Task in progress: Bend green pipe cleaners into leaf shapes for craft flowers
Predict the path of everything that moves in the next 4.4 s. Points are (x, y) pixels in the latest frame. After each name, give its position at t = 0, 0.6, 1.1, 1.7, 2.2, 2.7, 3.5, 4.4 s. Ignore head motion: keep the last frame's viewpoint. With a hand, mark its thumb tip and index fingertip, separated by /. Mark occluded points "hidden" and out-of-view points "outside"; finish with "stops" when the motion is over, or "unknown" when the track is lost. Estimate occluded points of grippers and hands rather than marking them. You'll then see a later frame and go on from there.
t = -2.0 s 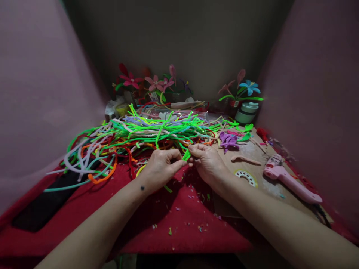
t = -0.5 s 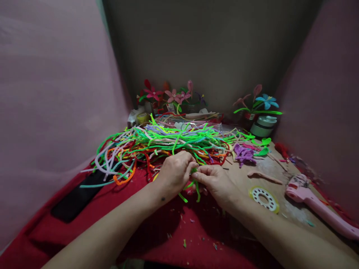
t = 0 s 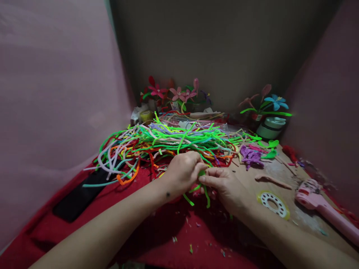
green pipe cleaner leaf with stem: (202, 176) (200, 174) (200, 171) (202, 166) (203, 166) (202, 166) (204, 169) (199, 169)
left hand: (204, 164)/(200, 170) (204, 165)/(199, 173) (204, 164)/(202, 171) (207, 168)/(202, 170) (206, 169)/(202, 172) (203, 172)/(200, 171) unknown
right hand: (198, 180)/(204, 187) (197, 178)/(202, 187) (199, 175)/(202, 183) (204, 172)/(205, 174) (206, 173)/(208, 178) (207, 173)/(207, 178) (207, 176)/(209, 181) (200, 176)/(205, 184)

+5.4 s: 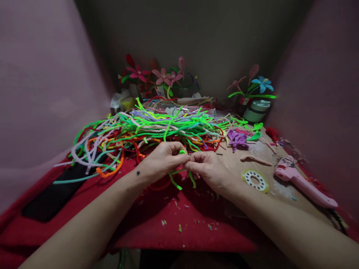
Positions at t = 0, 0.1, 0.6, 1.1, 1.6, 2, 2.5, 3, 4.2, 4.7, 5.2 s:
green pipe cleaner leaf with stem: (184, 154) (184, 155) (186, 162) (194, 149) (201, 142) (202, 144) (203, 140) (192, 148) (188, 152) (186, 153) (185, 161)
left hand: (190, 157)/(188, 161) (189, 159)/(187, 162) (189, 152)/(186, 156) (191, 157)/(185, 165) (195, 153)/(192, 155) (205, 161)/(200, 162) (200, 161)/(196, 164) (189, 149)/(187, 153) (186, 147)/(186, 153) (191, 158)/(186, 165) (189, 157)/(189, 159)
right hand: (184, 166)/(191, 171) (184, 166)/(191, 171) (183, 165)/(193, 170) (190, 152)/(197, 161) (198, 142)/(202, 151) (198, 144)/(203, 151) (199, 142)/(201, 151) (194, 152)/(194, 157) (191, 158)/(195, 164) (189, 164)/(191, 170) (188, 169)/(191, 174)

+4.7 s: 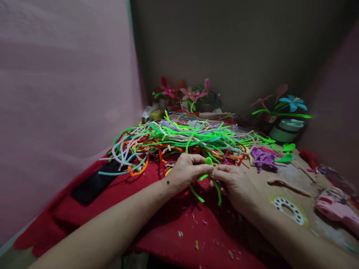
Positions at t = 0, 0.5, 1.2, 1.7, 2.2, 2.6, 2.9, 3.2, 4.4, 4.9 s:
green pipe cleaner leaf with stem: (209, 164) (207, 171) (207, 174) (213, 164) (209, 165) (211, 163) (211, 162) (212, 164) (210, 169) (217, 160)
left hand: (214, 169)/(208, 175) (212, 167)/(211, 170) (206, 160)/(203, 166) (203, 163)/(202, 165) (202, 166)/(199, 170) (200, 166)/(201, 167) (201, 164)/(202, 162) (201, 158)/(202, 158) (208, 151)/(203, 154) (213, 164)/(211, 161)
right hand: (211, 174)/(213, 181) (209, 180)/(212, 186) (211, 182)/(218, 186) (218, 172)/(221, 177) (214, 172)/(218, 178) (216, 170)/(217, 174) (215, 168)/(218, 175) (212, 169)/(215, 175) (210, 173)/(217, 179) (216, 163)/(221, 168)

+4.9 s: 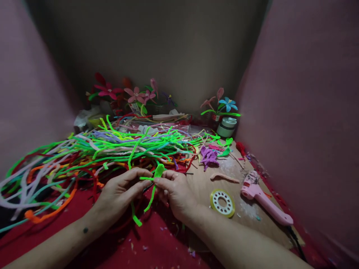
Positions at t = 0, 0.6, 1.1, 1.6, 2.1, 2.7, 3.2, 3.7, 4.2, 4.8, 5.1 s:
green pipe cleaner leaf with stem: (158, 176) (155, 178) (151, 184) (151, 184) (151, 184) (151, 184) (153, 182) (155, 181) (152, 182) stops
left hand: (151, 183)/(153, 178) (153, 185)/(153, 182) (153, 187)/(152, 189) (152, 188)/(151, 191) (152, 188)/(149, 188) (152, 188)/(148, 189) (153, 190)/(150, 191) (152, 191)/(146, 197) (149, 187)/(150, 188) (149, 189)/(148, 193) (148, 192)/(146, 199)
right hand: (155, 181)/(161, 185) (154, 181)/(157, 184) (156, 176)/(155, 184) (152, 181)/(149, 186) (150, 185)/(153, 192) (150, 189)/(151, 195) (154, 186)/(153, 192) (157, 183)/(154, 188) (153, 187)/(155, 192) (153, 184)/(149, 187) (152, 187)/(147, 191)

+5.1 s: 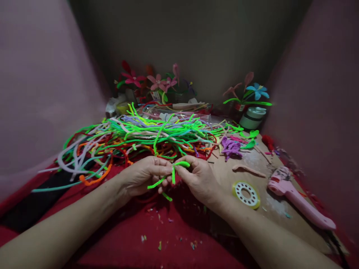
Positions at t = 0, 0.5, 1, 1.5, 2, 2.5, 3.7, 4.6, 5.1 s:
green pipe cleaner leaf with stem: (176, 165) (178, 166) (171, 169) (173, 169) (177, 163) (179, 160) (227, 140) (222, 143) (222, 143)
left hand: (174, 171)/(171, 177) (171, 173)/(169, 179) (171, 169)/(169, 182) (172, 175)/(171, 186) (170, 163)/(175, 180) (173, 168)/(170, 172) (227, 147)/(222, 150) (160, 143)/(152, 150) (151, 140)/(146, 145)
right hand: (177, 167)/(173, 170) (177, 170)/(174, 175) (172, 170)/(175, 177) (176, 169)/(173, 174) (179, 163)/(179, 169) (181, 161)/(179, 166) (165, 192)/(160, 195) (166, 195)/(164, 203) (168, 181)/(166, 191)

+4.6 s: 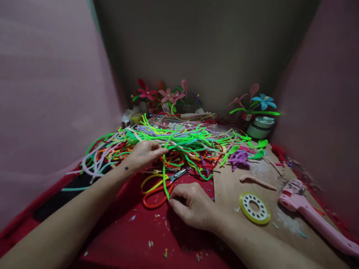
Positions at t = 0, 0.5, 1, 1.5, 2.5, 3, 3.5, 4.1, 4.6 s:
long green pipe cleaner: (164, 153) (160, 152) (172, 161) (178, 171) (195, 172) (195, 171) (191, 174) (191, 174) (187, 177)
left hand: (169, 151)/(162, 157) (161, 148)/(157, 153) (176, 160)/(172, 164) (181, 170)/(176, 175) (169, 147)/(171, 146) (171, 155)/(172, 157) (170, 159)/(175, 158) (172, 162)/(177, 155) (168, 155)/(174, 147)
right hand: (173, 201)/(171, 208) (176, 188)/(174, 198) (178, 184)/(178, 169) (179, 184)/(173, 182) (184, 173)/(181, 168) (181, 172)/(180, 169) (180, 176)/(179, 172) (178, 176)/(178, 172) (175, 177)/(178, 172)

